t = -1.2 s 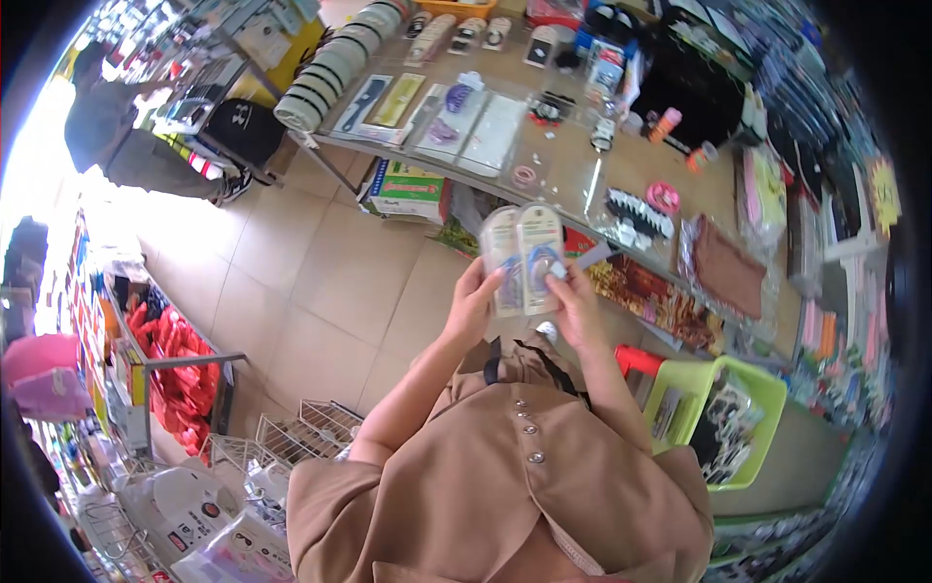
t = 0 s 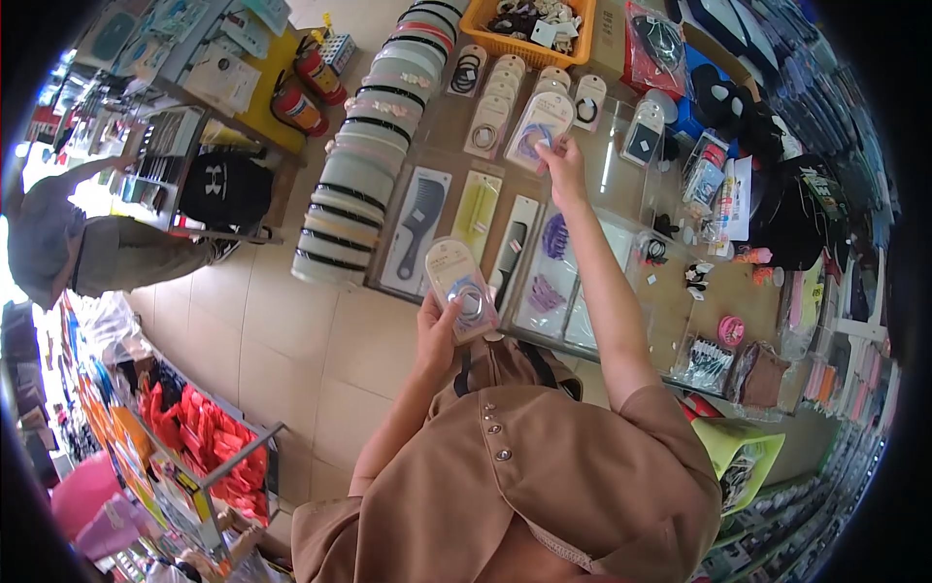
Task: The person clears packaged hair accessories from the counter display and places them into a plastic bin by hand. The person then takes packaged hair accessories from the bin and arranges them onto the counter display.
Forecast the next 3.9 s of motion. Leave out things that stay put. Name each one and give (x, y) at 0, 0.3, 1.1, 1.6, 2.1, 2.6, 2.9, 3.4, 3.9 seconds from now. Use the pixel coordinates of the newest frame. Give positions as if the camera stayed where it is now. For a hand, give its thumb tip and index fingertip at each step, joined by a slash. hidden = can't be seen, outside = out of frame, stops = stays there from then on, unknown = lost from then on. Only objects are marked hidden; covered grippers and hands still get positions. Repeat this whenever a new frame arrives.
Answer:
carded pack of pastel hair ties: (539, 131) (497, 117) (483, 136) stops
stack of pastel hair tie packs: (462, 290) (409, 250) (400, 229) stops
left hand: (455, 298)/(453, 280) (405, 256)/(409, 247) (393, 232)/(399, 223) stops
right hand: (536, 143)/(548, 137) (496, 126)/(507, 122) (476, 119)/(524, 111) (468, 117)/(515, 105) (470, 124)/(515, 103) (477, 116)/(519, 95) (475, 117)/(519, 97) (473, 120)/(515, 97) (470, 123)/(514, 101)

